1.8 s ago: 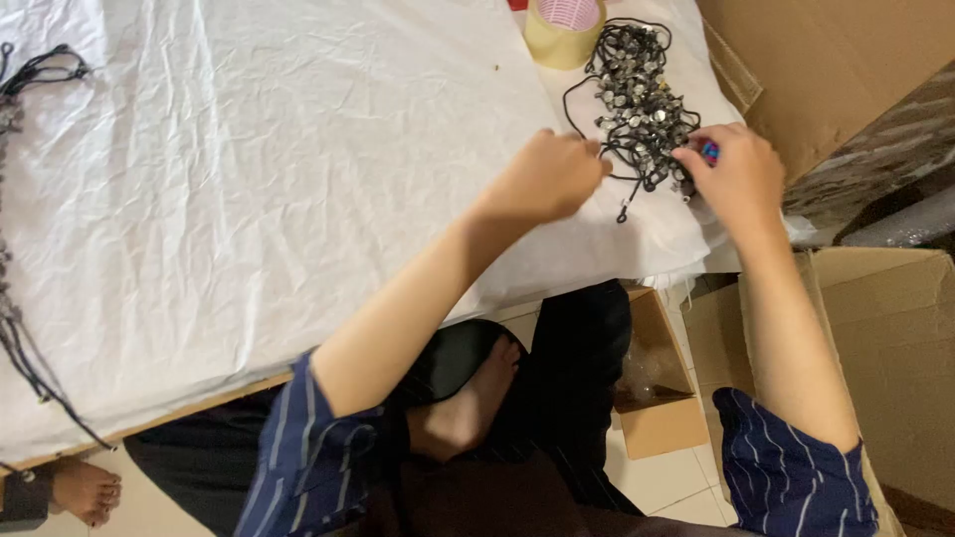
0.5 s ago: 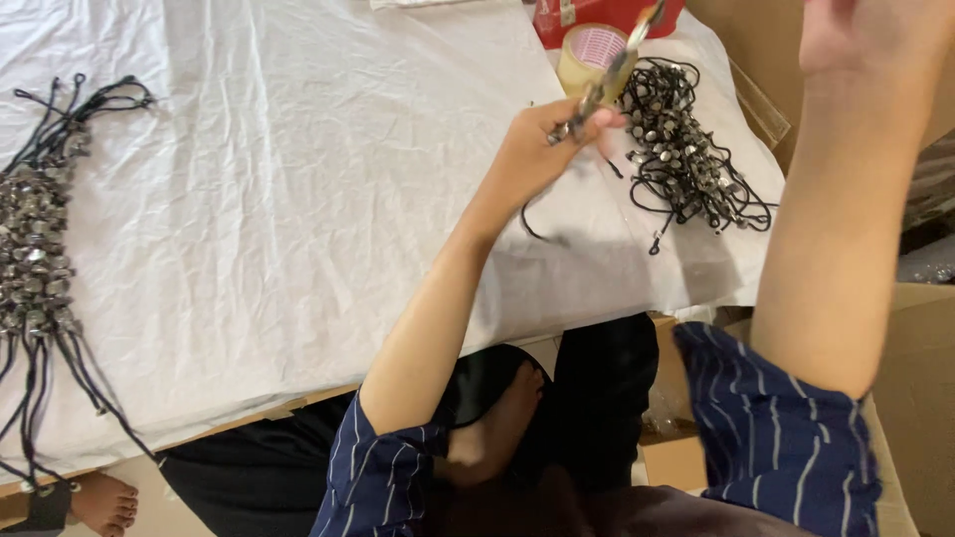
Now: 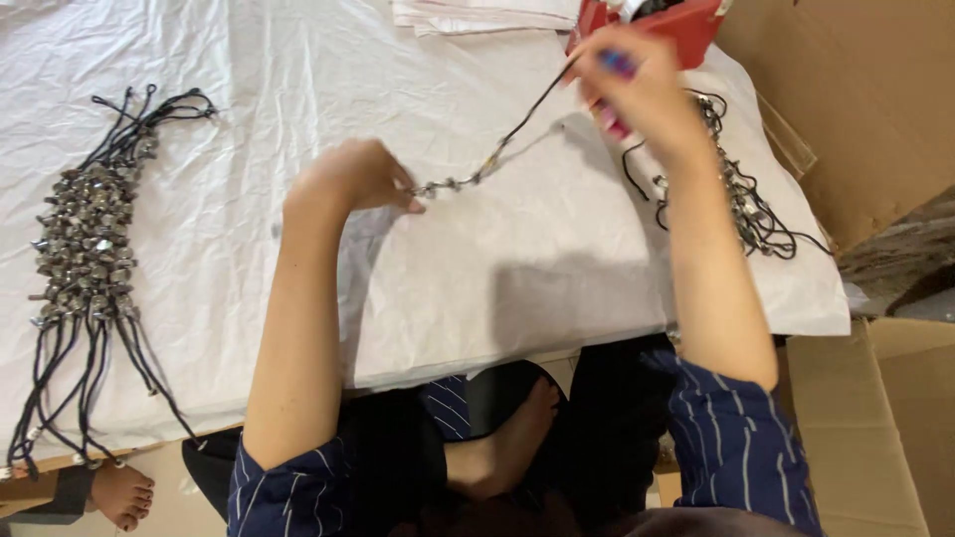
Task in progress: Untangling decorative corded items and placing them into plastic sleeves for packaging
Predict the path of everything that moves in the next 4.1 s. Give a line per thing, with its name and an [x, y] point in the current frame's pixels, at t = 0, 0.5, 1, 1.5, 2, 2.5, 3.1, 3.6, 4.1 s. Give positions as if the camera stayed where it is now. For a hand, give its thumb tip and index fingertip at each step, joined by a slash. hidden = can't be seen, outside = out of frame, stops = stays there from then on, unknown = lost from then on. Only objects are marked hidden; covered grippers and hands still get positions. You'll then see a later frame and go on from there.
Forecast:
black cord with metal beads: [440, 186] [432, 170] [395, 137] [392, 143] [404, 144] [426, 147] [422, 172] [403, 160] [397, 159]
pink multicolored cloth: [612, 92] [565, 118] [565, 115] [554, 95] [549, 107] [474, 150] [474, 149] [538, 119] [541, 112]
left hand: [417, 203]/[404, 188] [471, 162]/[484, 163] [414, 119]/[423, 105] [418, 118]/[427, 107] [435, 125]/[445, 114] [451, 147]/[452, 140] [446, 142]/[449, 140] [405, 125]/[407, 119] [390, 116]/[393, 114]
right hand: [580, 58]/[578, 66] [545, 80]/[541, 79] [593, 76]/[581, 69] [572, 79]/[564, 55] [560, 78]/[549, 70] [461, 156]/[455, 115] [470, 144]/[472, 143] [548, 114]/[532, 105] [543, 105]/[533, 99]

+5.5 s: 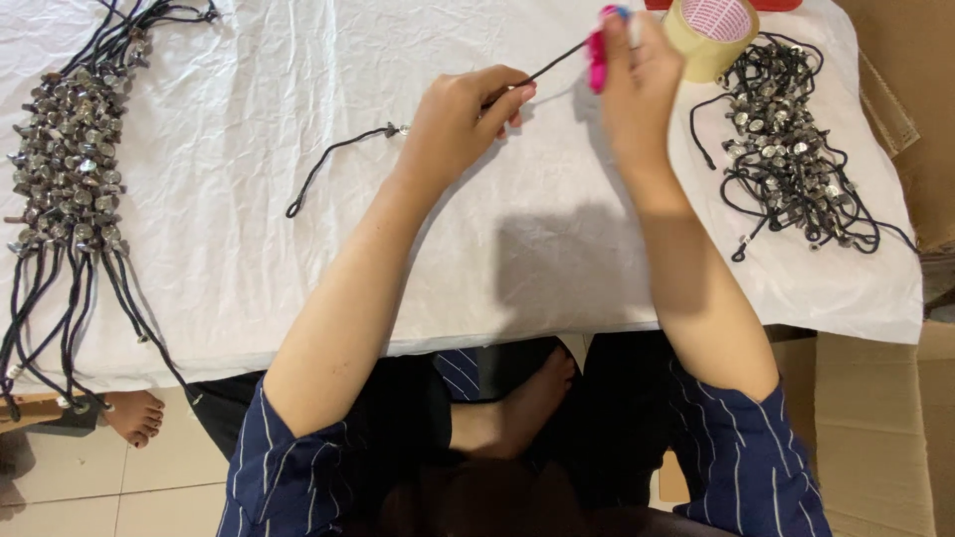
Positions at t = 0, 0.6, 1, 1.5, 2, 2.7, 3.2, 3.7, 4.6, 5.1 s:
black cord with metal beads: [485, 104] [468, 85] [482, 98] [481, 104] [483, 94] [475, 65] [485, 76] [511, 82] stops
pink multicolored cloth: [603, 49] [728, 20] [512, 93] [528, 104] [550, 78] [566, 67] [521, 111] [565, 81] [549, 84] [577, 65]
left hand: [526, 90]/[529, 97] [479, 78]/[493, 54] [495, 96]/[504, 61] [502, 101]/[502, 65] [517, 85]/[513, 82] [491, 65]/[488, 61] [503, 79]/[504, 56] [522, 95]/[529, 89] [528, 94]/[532, 85] [513, 91]/[521, 93]
right hand: [613, 15]/[601, 48] [755, 1]/[725, 9] [517, 86]/[510, 23] [532, 101]/[524, 91] [524, 83]/[546, 95] [572, 45]/[555, 9] [502, 99]/[501, 55] [552, 49]/[551, 55] [543, 51]/[528, 54] [575, 33]/[566, 23]

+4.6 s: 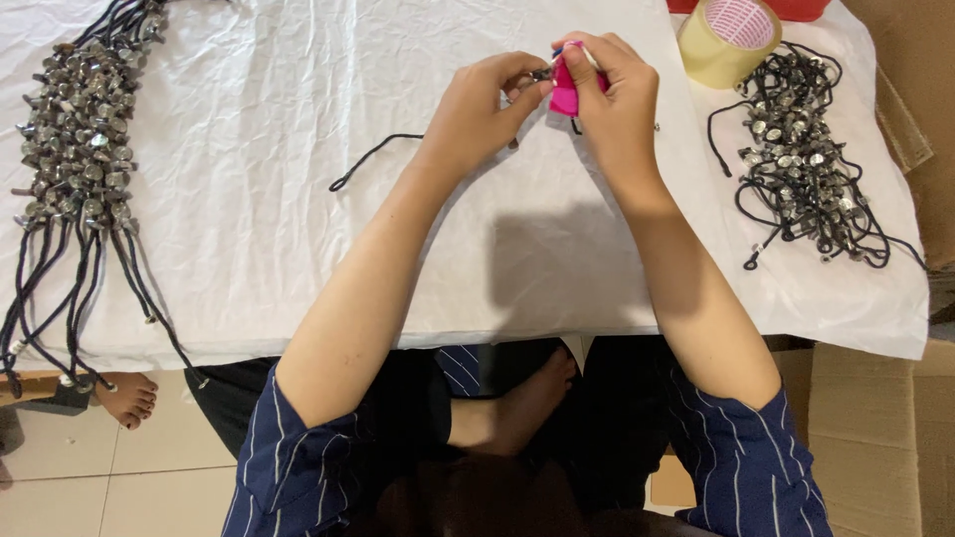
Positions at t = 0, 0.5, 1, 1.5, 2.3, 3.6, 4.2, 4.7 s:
black cord with metal beads: [533, 78] [528, 79] [514, 90] [512, 78] [534, 76] [537, 87] [534, 107] [536, 89]
pink multicolored cloth: [571, 79] [601, 61] [554, 105] [557, 84] [554, 92] [557, 83] [545, 92] [600, 63]
left hand: [550, 88]/[553, 80] [535, 85]/[542, 87] [527, 100]/[535, 101] [528, 82]/[529, 89] [535, 74]/[535, 89] [539, 86]/[537, 98] [538, 100]/[545, 103] [525, 86]/[534, 84]
right hand: [568, 45]/[552, 48] [601, 29]/[593, 18] [532, 105]/[525, 64] [541, 79]/[537, 29] [551, 72]/[538, 70] [559, 55]/[555, 71] [547, 70]/[537, 73] [605, 38]/[591, 46]

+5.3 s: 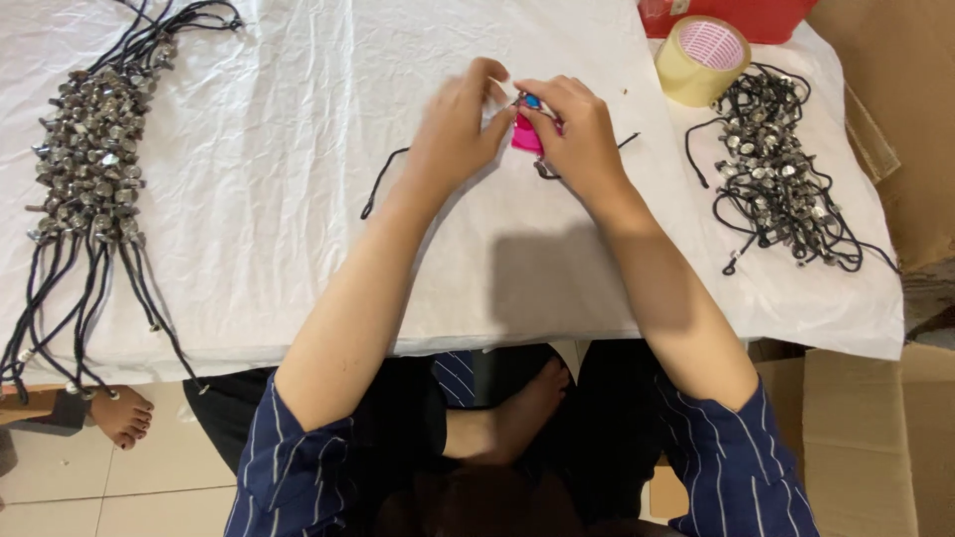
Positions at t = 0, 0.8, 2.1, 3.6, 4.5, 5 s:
black cord with metal beads: [516, 104] [501, 125] [502, 120] [466, 150] [491, 114] [469, 109]
pink multicolored cloth: [528, 125] [520, 130] hidden [459, 103] [543, 75] [506, 112]
left hand: [511, 109]/[503, 79] [790, 340]/[750, 323] [498, 123]/[505, 111] [485, 146]/[492, 111] [475, 116]/[472, 94] [481, 115]/[470, 81]
right hand: [522, 109]/[513, 80] [520, 116]/[510, 102] [327, 321]/[342, 276] [462, 110]/[453, 65] [551, 53]/[538, 35] [482, 113]/[482, 108]

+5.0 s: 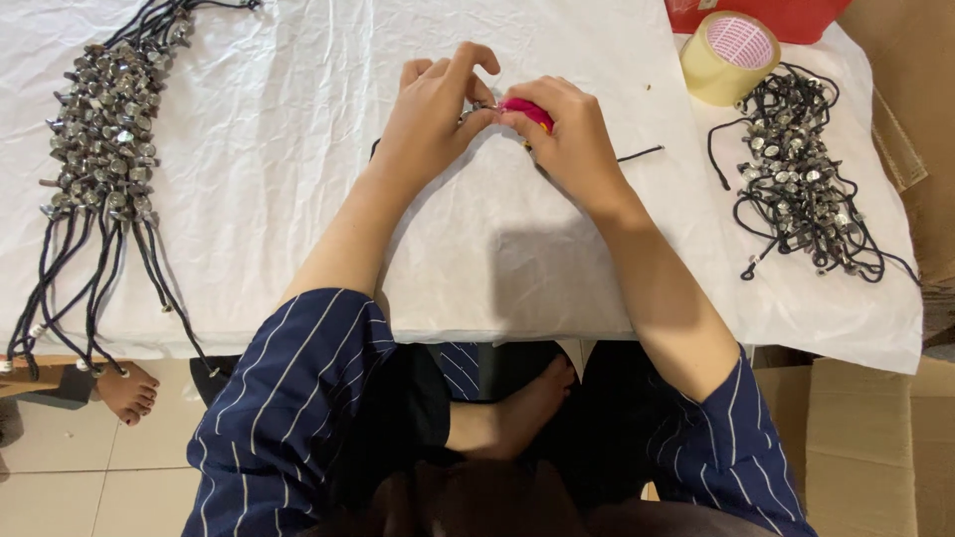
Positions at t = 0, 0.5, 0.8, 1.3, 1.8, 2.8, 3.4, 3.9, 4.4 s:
black cord with metal beads: [489, 107] [504, 102] [493, 106] [503, 86] [495, 105] [482, 131] [515, 94] [499, 113] [511, 113]
pink multicolored cloth: [527, 112] [580, 70] [519, 106] [565, 57] [519, 88] [507, 117] [554, 78] [514, 107] [529, 117]
left hand: [501, 114]/[491, 79] [490, 99]/[492, 94] [499, 103]/[487, 81] [491, 91]/[479, 73] [491, 91]/[480, 74] [486, 99]/[477, 93] [502, 99]/[503, 81] [501, 107]/[495, 86] [507, 118]/[501, 104]
right hand: [502, 112]/[502, 107] [568, 57]/[553, 46] [500, 105]/[492, 89] [569, 59]/[556, 36] [511, 93]/[505, 67] [510, 115]/[483, 88] [551, 63]/[532, 57] [507, 112]/[495, 72] [518, 105]/[510, 108]

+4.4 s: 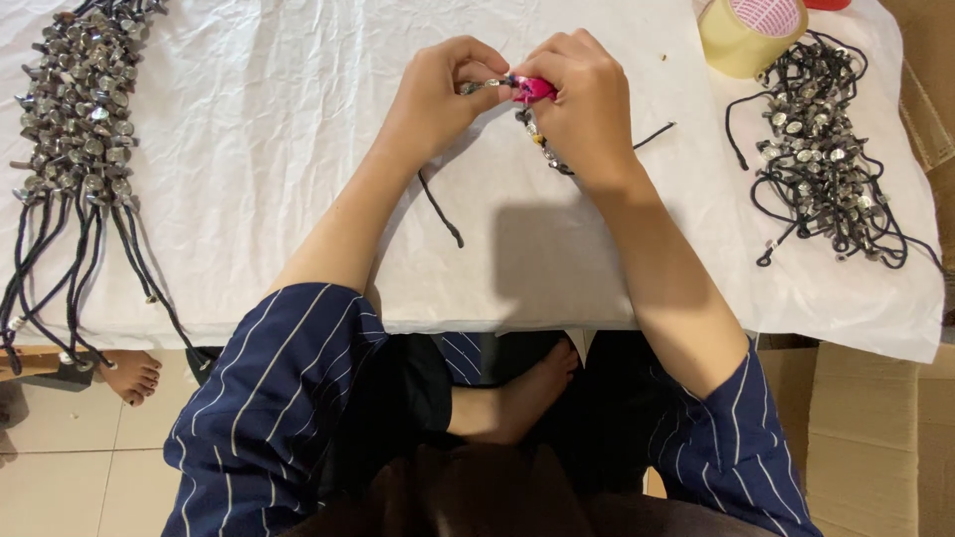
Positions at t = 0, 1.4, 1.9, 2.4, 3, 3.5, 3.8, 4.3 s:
black cord with metal beads: [515, 85] [519, 73] [492, 68] [507, 75] [496, 110] [499, 77] [495, 73] [482, 96]
pink multicolored cloth: [534, 90] [558, 75] [516, 82] [549, 73] [562, 50] [534, 82] [542, 71] [503, 86]
left hand: [510, 91]/[504, 75] [504, 75]/[512, 70] [487, 71]/[487, 56] [503, 71]/[502, 60] [510, 134]/[491, 97] [489, 68]/[488, 65] [482, 48]/[477, 59] [479, 52]/[468, 87]
right hand: [522, 76]/[514, 79] [511, 80]/[537, 79] [522, 93]/[493, 34] [501, 70]/[535, 74] [540, 40]/[534, 19] [499, 101]/[500, 68] [515, 71]/[508, 51] [514, 84]/[484, 29]

